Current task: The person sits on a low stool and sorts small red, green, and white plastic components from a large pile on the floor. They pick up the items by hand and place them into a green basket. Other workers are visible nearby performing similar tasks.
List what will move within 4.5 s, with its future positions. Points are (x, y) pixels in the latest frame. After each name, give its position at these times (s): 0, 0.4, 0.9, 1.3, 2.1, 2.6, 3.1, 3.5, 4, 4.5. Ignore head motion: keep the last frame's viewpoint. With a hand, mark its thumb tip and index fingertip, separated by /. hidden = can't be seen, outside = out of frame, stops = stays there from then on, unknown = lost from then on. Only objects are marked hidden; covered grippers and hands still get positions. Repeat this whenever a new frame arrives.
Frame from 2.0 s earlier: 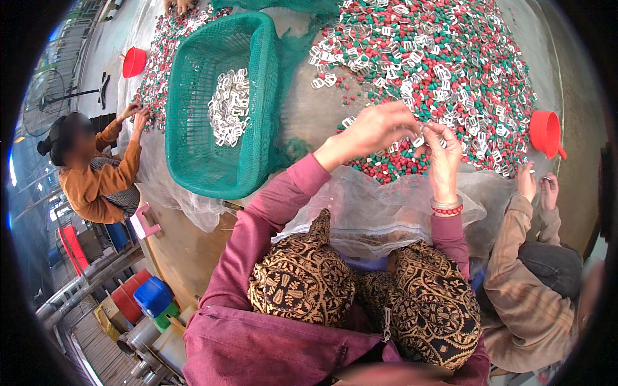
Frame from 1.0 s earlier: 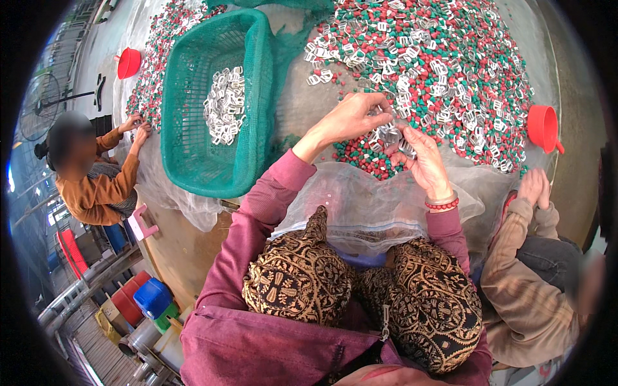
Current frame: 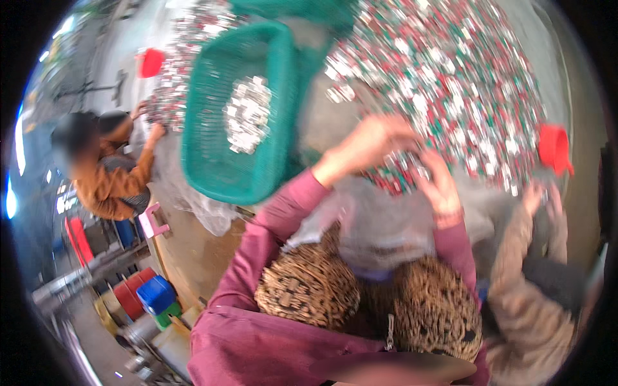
bunch of white buckles: (421, 170) (426, 168) (420, 169) (430, 164) (386, 138) (260, 89) hidden hidden hidden hidden
bunch of white buckles: hidden hidden hidden hidden hidden hidden (419, 155) (440, 162) stops
bunch of white buckles: hidden hidden hidden hidden hidden hidden hidden hidden (384, 141) (399, 157)
left hand: (409, 148)/(420, 143) (410, 152)/(425, 147) (419, 139)/(418, 139) (426, 157)/(429, 150) (383, 105)/(403, 123) (252, 73)/(265, 74) (389, 145)/(396, 126) (397, 139)/(395, 136) (395, 120)/(404, 137) (403, 153)/(399, 151)
right hand: (420, 171)/(417, 149) (426, 149)/(420, 144) (429, 151)/(416, 146) (444, 154)/(428, 150) (458, 135)/(444, 122) (421, 147)/(419, 130) (425, 145)/(425, 145) (440, 155)/(439, 147) (445, 155)/(436, 157) (445, 143)/(440, 141)

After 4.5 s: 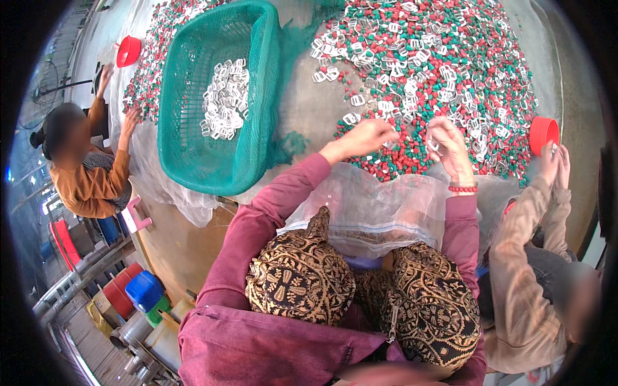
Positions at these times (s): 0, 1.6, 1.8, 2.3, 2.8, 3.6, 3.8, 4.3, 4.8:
bunch of white buckles: (434, 145) (436, 157) (442, 152) (435, 150) (429, 147) (433, 143) (421, 134) (337, 104) hidden
bunch of white buckles: (389, 143) hidden hidden (360, 113) (359, 112) (358, 110) (358, 110) (335, 102) hidden
left hand: (393, 138)/(389, 136) (381, 110)/(374, 102) (387, 125)/(389, 111) (372, 98)/(378, 101) (385, 125)/(384, 110) (357, 122)/(356, 109) (366, 115)/(363, 110) (322, 79)/(332, 78) (349, 95)/(357, 75)
right hand: (437, 130)/(432, 127) (439, 147)/(432, 142) (439, 153)/(431, 138) (415, 135)/(419, 122) (426, 132)/(417, 130) (434, 136)/(427, 126) (426, 124)/(420, 112) (439, 110)/(436, 90) (414, 111)/(394, 79)

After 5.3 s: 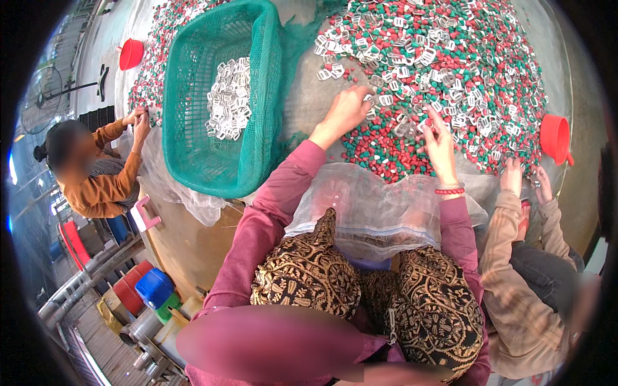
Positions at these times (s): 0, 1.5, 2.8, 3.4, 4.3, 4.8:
bunch of white buckles: (425, 125) (447, 137) (467, 152) (434, 148) (439, 138) (446, 144)
bunch of white buckles: hidden (382, 116) hidden hidden hidden (354, 126)
left hand: (367, 103)/(371, 95) (386, 103)/(382, 113) (417, 133)/(416, 122) (411, 136)/(406, 127) (393, 117)/(391, 108) (366, 110)/(367, 114)
right hand: (424, 127)/(426, 109) (455, 137)/(451, 127) (483, 142)/(470, 139) (425, 139)/(424, 139) (432, 141)/(437, 129) (421, 121)/(424, 116)

